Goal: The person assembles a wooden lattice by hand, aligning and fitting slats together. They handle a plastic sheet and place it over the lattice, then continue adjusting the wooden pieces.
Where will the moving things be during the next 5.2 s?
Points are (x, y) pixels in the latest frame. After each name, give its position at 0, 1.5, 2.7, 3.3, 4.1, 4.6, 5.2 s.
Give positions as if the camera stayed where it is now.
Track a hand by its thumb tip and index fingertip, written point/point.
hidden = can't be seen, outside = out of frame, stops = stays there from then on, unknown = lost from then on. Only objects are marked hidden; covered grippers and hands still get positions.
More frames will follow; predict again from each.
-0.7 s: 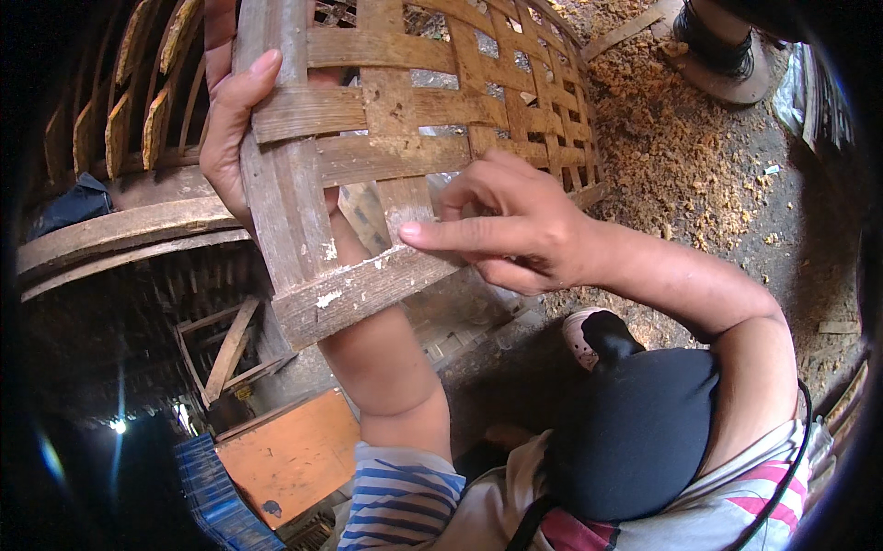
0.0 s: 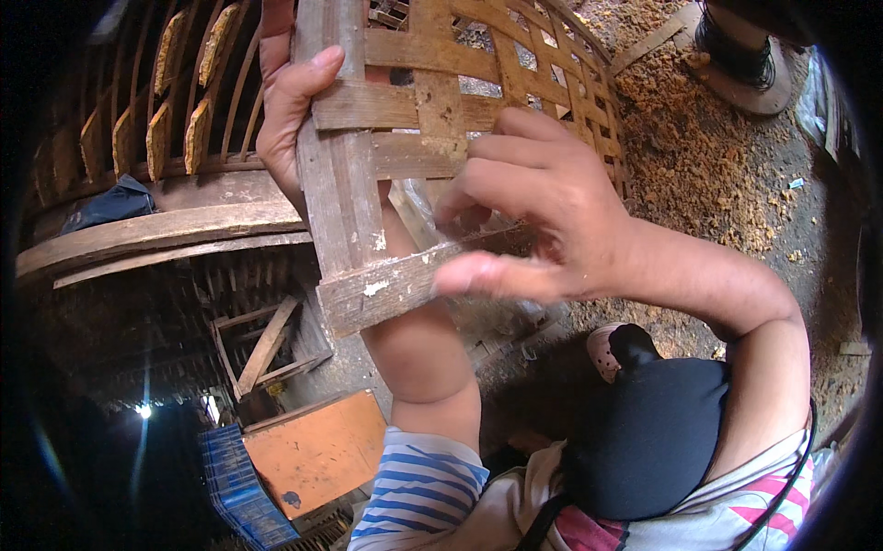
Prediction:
woven wooden lattice panel: (476, 90) (459, 127) (459, 152) (449, 172) (467, 167) (470, 160) (466, 166)
left hand: (325, 56)/(282, 0) (300, 132)/(247, 53) (271, 191)/(221, 127) (282, 213)/(242, 158) (277, 197)/(243, 141) (283, 203)/(244, 141) (278, 210)/(246, 147)
right hand: (451, 283)/(462, 213) (537, 202)/(545, 202) (538, 235)/(566, 225) (562, 194)/(573, 196) (630, 186)/(638, 186) (568, 255)/(574, 209) (622, 206)/(626, 201)

